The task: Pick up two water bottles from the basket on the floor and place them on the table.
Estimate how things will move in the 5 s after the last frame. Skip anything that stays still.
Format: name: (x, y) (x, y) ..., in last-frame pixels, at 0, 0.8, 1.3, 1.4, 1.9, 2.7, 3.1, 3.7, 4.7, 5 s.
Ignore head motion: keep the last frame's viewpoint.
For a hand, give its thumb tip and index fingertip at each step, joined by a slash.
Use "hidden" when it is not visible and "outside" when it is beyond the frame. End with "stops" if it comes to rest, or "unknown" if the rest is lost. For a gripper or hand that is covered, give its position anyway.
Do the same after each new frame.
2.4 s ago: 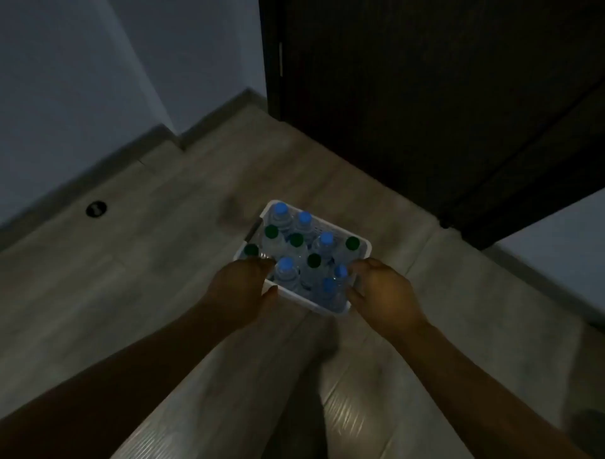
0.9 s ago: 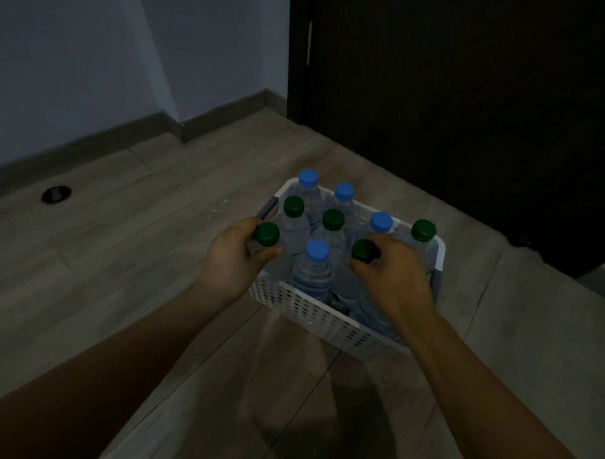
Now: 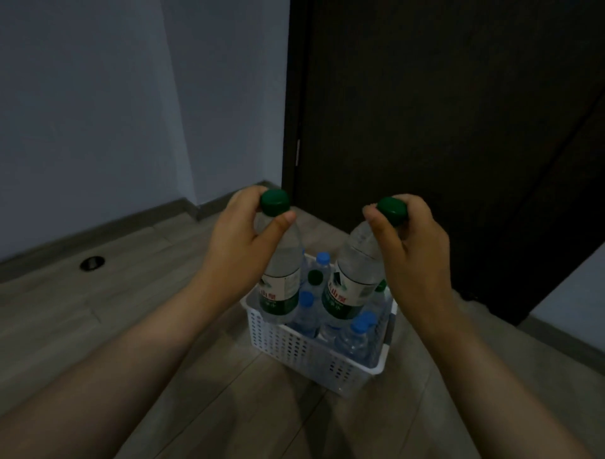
green-capped water bottle: (280, 263) (324, 122) hidden hidden hidden hidden hidden hidden hidden hidden
green-capped water bottle: (357, 269) (438, 91) hidden hidden hidden hidden hidden hidden hidden hidden
left hand: (290, 209)/(285, 205) outside/(346, 10) unknown
right hand: (369, 208)/(373, 210) outside unknown

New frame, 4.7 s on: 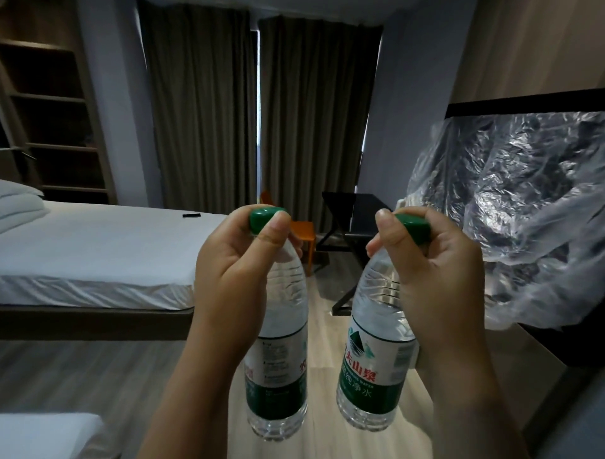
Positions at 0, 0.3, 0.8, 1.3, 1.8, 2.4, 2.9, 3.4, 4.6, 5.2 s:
green-capped water bottle: (277, 328) (280, 243) (303, 206) (310, 188) (299, 172) (310, 162) (314, 162) (314, 164) (336, 185) (338, 191)
green-capped water bottle: (380, 326) (340, 232) (342, 195) (338, 179) (319, 165) (327, 157) (328, 158) (325, 159) (346, 181) (345, 186)
left hand: (280, 219)/(297, 227) (288, 166)/(296, 176) (313, 155)/(315, 162) (318, 149)/(318, 155) (304, 143)/(304, 147) (314, 138)/(314, 142) (317, 141)/(318, 145) (317, 145)/(317, 147) (340, 173)/(340, 173) (340, 179)/(340, 179)
right hand: (387, 212)/(381, 222) (345, 160)/(344, 169) (342, 153)/(343, 157) (337, 148)/(338, 151) (320, 141)/(320, 144) (327, 138)/(327, 140) (328, 142)/(329, 144) (327, 146)/(327, 148) (347, 173)/(349, 174) (346, 180)/(348, 181)

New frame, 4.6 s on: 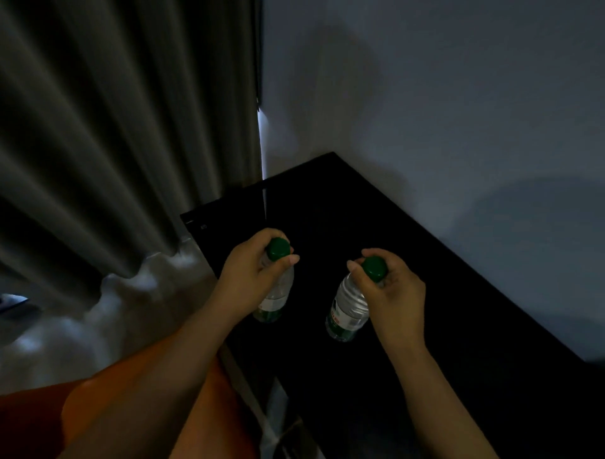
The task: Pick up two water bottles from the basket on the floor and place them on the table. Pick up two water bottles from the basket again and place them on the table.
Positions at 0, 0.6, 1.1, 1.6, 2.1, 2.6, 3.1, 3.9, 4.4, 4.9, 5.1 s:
green-capped water bottle: (275, 284) (270, 258) (269, 257) (270, 257) (269, 257) (264, 254) (264, 254) hidden hidden hidden hidden
green-capped water bottle: (353, 302) (322, 278) (305, 255) (303, 259) (309, 261) (309, 261) (309, 261) hidden hidden hidden hidden
left hand: (296, 257)/(290, 250) (275, 230)/(272, 227) (268, 227)/(266, 223) (268, 227)/(266, 222) (273, 228)/(272, 210) (332, 334)/(339, 308) outside unknown
right hand: (349, 264)/(360, 254) (321, 249)/(329, 244) (305, 227)/(312, 224) (300, 234)/(308, 229) (330, 317)/(340, 307) (387, 406)/(395, 398) outside unknown

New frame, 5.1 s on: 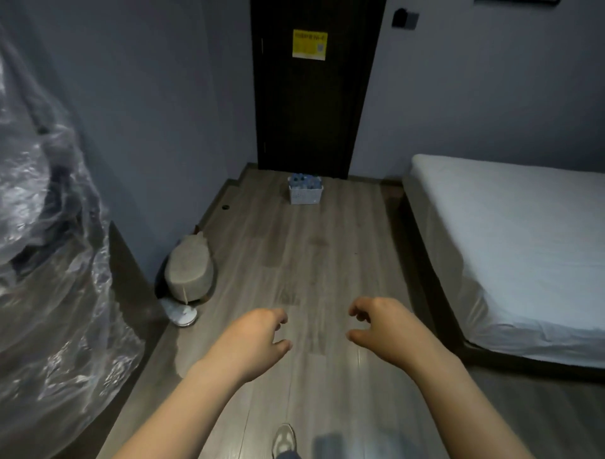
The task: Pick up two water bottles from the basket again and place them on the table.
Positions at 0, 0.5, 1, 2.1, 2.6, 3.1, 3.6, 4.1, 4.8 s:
left hand: (294, 335)/(290, 314) (310, 206)/(307, 199) (323, 155)/(321, 153) (301, 113)/(298, 113) (301, 105)/(300, 105) (298, 106)/(296, 107) (291, 123)/(289, 124) (291, 149)/(289, 152) (295, 173)/(292, 173)
right hand: (347, 331)/(347, 308) (340, 206)/(342, 198) (346, 154)/(347, 151) (318, 115)/(319, 114) (318, 108)/(318, 108) (315, 110)/(315, 110) (308, 122)/(309, 122) (305, 149)/(306, 150) (302, 174)/(303, 173)

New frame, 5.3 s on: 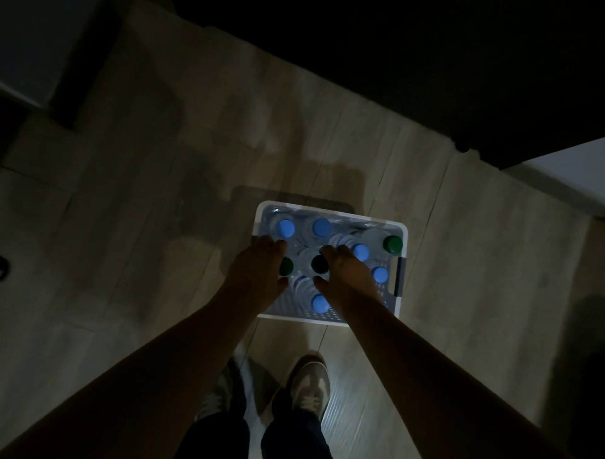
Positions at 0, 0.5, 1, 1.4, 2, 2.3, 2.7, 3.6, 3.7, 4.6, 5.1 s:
green-capped water bottle: (285, 268) (284, 269) (277, 279) (267, 300) hidden hidden hidden hidden hidden hidden hidden
green-capped water bottle: (315, 264) (316, 264) (329, 267) (377, 295) hidden hidden hidden hidden hidden hidden hidden
left hand: (293, 274)/(287, 241) (288, 276)/(285, 251) (282, 296)/(274, 270) (263, 368)/(233, 341) unknown
right hand: (313, 276)/(320, 249) (316, 272)/(323, 253) (330, 284)/(343, 265) (402, 355)/(441, 314) unknown

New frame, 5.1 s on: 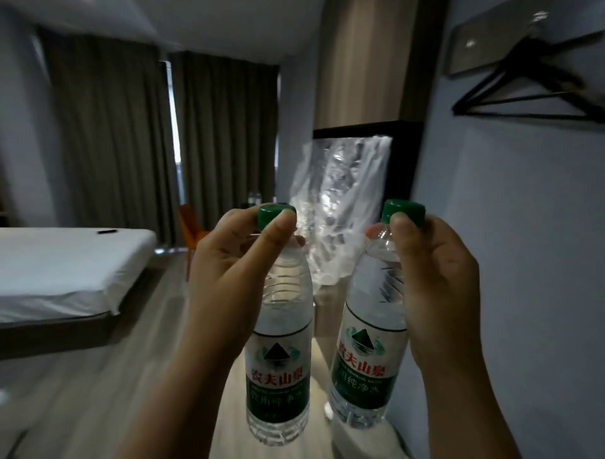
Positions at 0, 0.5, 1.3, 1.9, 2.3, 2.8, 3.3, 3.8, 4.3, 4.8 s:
green-capped water bottle: (279, 329) outside (121, 234) (124, 200) (135, 194) (175, 180) (185, 174) (198, 172) (215, 168) (217, 165)
green-capped water bottle: (373, 320) (105, 348) (164, 232) (156, 204) (159, 194) (194, 181) (201, 176) (209, 173) (225, 169) (226, 166)
left hand: (292, 218)/(301, 221) outside/(22, 250) (123, 195)/(132, 193) (127, 173)/(133, 173) (140, 173)/(145, 173) (176, 165)/(177, 164) (187, 162)/(188, 162) (200, 163)/(201, 162) (217, 160)/(218, 160) (219, 157)/(219, 157)
right hand: (400, 221)/(381, 222) (134, 252)/(140, 250) (171, 193)/(173, 195) (161, 176)/(163, 176) (165, 173)/(167, 174) (197, 164)/(198, 167) (204, 163)/(205, 164) (212, 162)/(214, 163) (228, 160)/(228, 161) (228, 157)/(228, 157)

